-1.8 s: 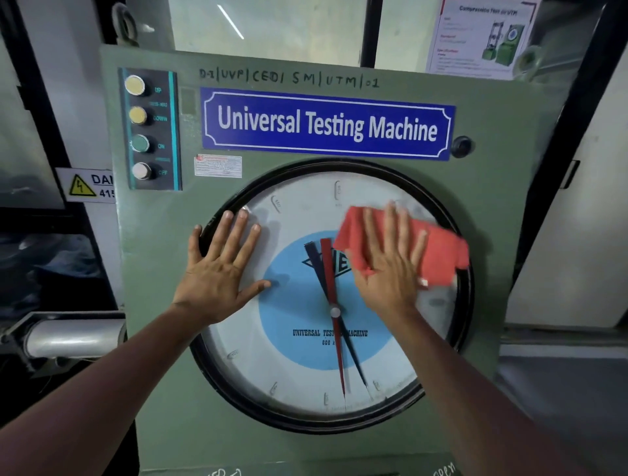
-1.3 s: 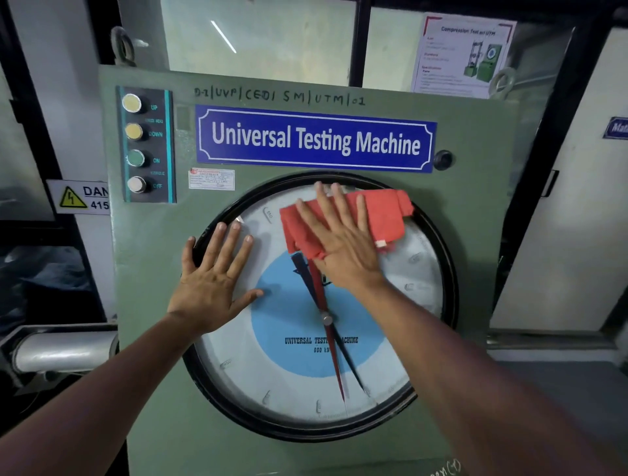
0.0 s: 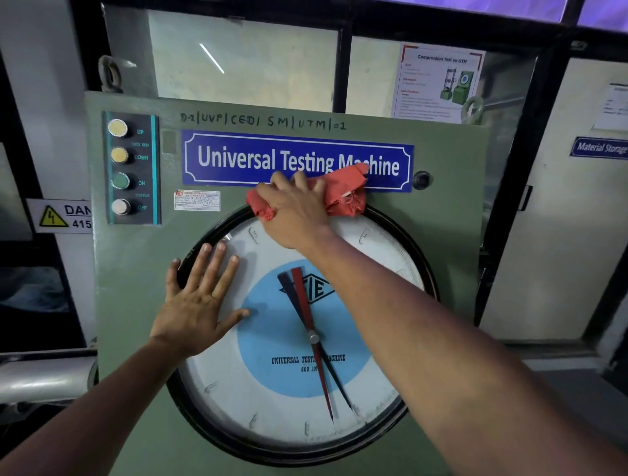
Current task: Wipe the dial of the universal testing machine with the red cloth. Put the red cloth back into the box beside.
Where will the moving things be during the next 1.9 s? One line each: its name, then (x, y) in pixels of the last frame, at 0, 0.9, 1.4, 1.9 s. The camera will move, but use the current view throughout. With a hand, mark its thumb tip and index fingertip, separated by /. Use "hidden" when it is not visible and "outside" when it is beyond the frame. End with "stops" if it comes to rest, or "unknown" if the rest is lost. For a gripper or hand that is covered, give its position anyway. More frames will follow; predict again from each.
red cloth: (312, 193) (354, 249) outside hidden
left hand: (244, 307)/(230, 257) (224, 337)/(206, 273) unknown
right hand: (267, 215)/(265, 196) (365, 200)/(349, 209) outside unknown

